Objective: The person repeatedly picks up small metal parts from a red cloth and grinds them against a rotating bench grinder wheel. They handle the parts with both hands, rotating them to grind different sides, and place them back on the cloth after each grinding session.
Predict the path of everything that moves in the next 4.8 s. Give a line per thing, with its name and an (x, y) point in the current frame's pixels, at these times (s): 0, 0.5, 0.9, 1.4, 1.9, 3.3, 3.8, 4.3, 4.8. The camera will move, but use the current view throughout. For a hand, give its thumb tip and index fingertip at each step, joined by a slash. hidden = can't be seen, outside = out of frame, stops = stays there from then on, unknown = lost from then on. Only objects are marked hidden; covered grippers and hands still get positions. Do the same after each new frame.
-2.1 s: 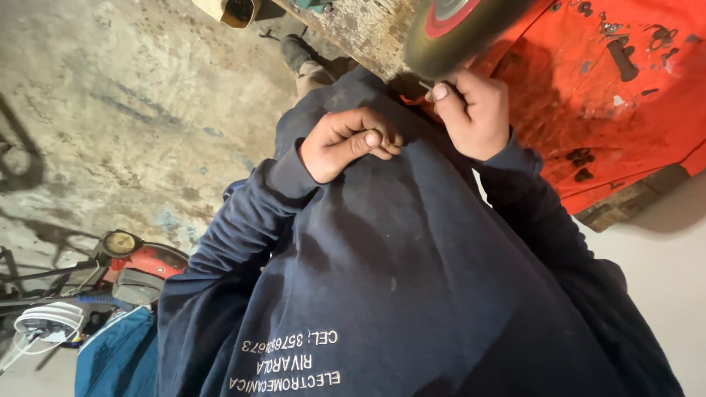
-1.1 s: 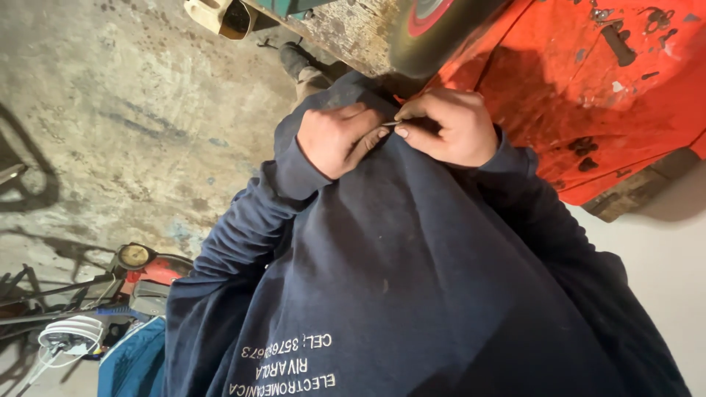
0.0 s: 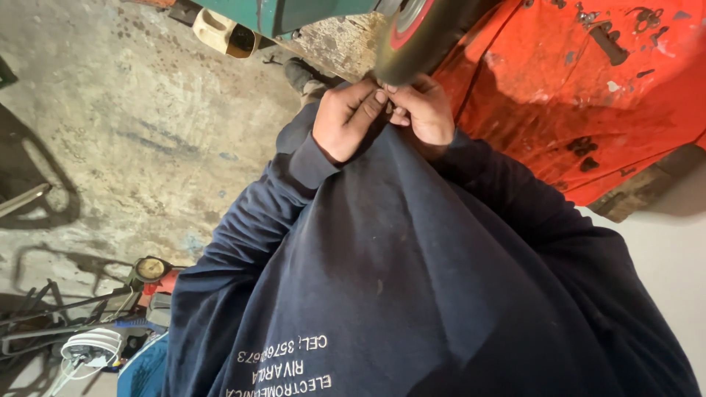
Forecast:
small metal bolt: (386, 87) (385, 92) (382, 95) (394, 134) (382, 90) hidden hidden hidden hidden
left hand: (382, 96)/(387, 105) (383, 98)/(389, 106) (382, 99)/(382, 107) (389, 132)/(388, 124) (384, 98)/(384, 106) (367, 125)/(354, 133) (384, 130)/(375, 137) (434, 143)/(427, 137) (408, 107)/(409, 57)
right hand: (394, 85)/(389, 89) (392, 89)/(388, 90) (392, 93)/(391, 96) (393, 132)/(392, 127) (391, 92)/(388, 91) unknown

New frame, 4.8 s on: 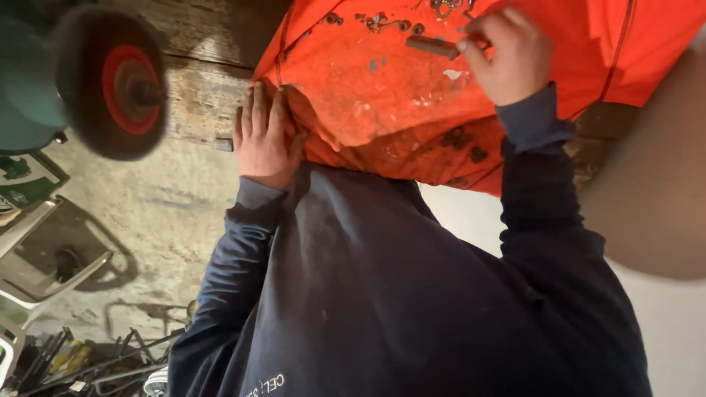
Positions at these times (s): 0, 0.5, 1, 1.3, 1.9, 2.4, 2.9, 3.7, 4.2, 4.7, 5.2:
small dark metal nut: hidden hidden (301, 136) (274, 153) (251, 137) (255, 142) hidden hidden (260, 155) (257, 163) (263, 143)
left hand: (306, 130)/(278, 88) (312, 141)/(297, 105) (290, 152)/(284, 136) (262, 167)/(253, 156) (243, 157)/(234, 141) (236, 152)/(234, 146) (232, 150)/(232, 146) (236, 154)/(235, 151) (240, 169)/(233, 161) (243, 176)/(235, 170) (249, 158)/(244, 147)

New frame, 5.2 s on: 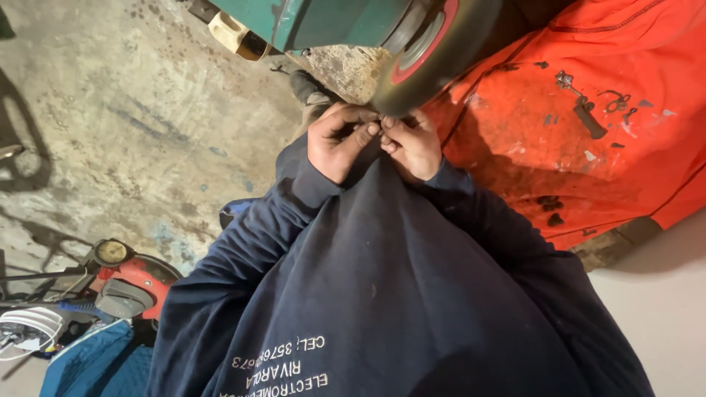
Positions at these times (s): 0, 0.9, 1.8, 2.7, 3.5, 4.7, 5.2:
small dark metal nut: (379, 122) (387, 117) (387, 118) (383, 116) (392, 116) stops
left hand: (373, 129)/(373, 117) (379, 119)/(379, 112) (379, 120)/(379, 111) (376, 123)/(373, 118) (386, 115)/(384, 108) stops
right hand: (391, 121)/(390, 117) (395, 115)/(393, 115) (397, 115)/(394, 112) (394, 118)/(392, 113) (402, 116)/(399, 112) stops

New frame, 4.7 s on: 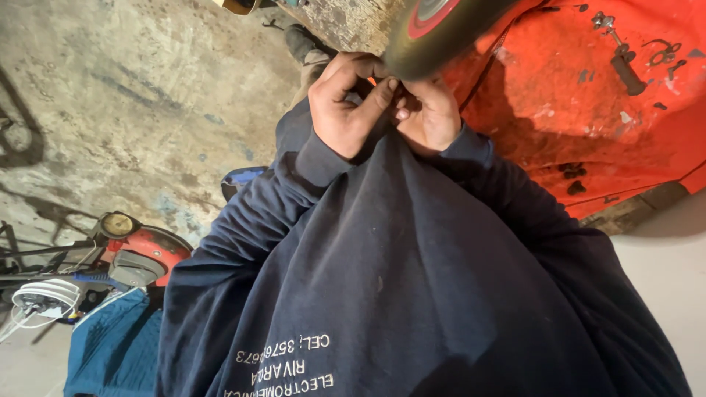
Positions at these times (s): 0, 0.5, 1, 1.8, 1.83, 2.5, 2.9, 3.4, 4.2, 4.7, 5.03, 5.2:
right hand: (409, 77)/(397, 71) (409, 79)/(403, 73) (410, 82)/(409, 82) (413, 77)/(413, 76) (412, 78)/(412, 77) (415, 75)/(404, 75) (415, 71)/(410, 67) (414, 70)/(409, 69) (410, 78)/(406, 80) stops

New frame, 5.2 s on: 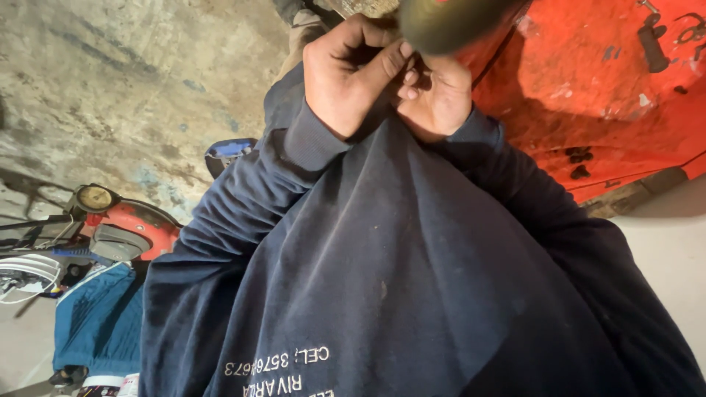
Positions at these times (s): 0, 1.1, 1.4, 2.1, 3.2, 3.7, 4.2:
small dark metal nut: hidden outside (431, 60) (417, 52) hidden hidden hidden
left hand: (404, 47)/(398, 50) (381, 98)/(363, 110) (403, 77)/(406, 62) (405, 57)/(407, 49) (379, 88)/(378, 96) (371, 80)/(365, 99) (388, 91)/(368, 110)
right hand: (428, 43)/(413, 48) (603, 0)/outside (445, 64)/(446, 52) (433, 49)/(430, 43) unknown

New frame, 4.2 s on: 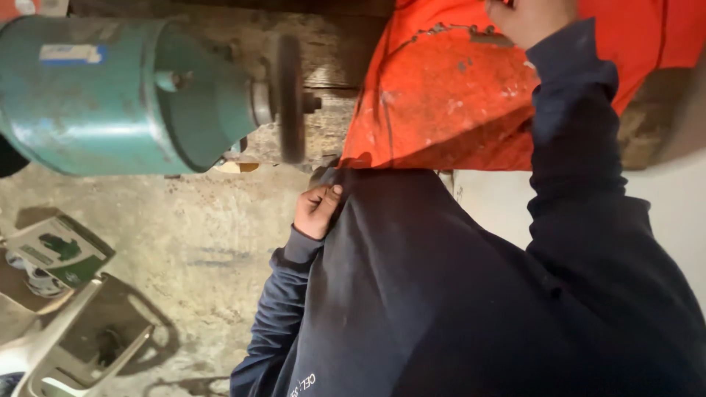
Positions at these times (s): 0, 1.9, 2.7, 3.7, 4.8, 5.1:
small shiny metal nut: hidden (346, 70) (274, 197) (268, 184) stops
left hand: (337, 189)/(334, 207) (343, 187)/(341, 180) (275, 206)/(277, 193) (271, 184)/(274, 182) (264, 192)/(266, 193) (272, 192)/(269, 181)

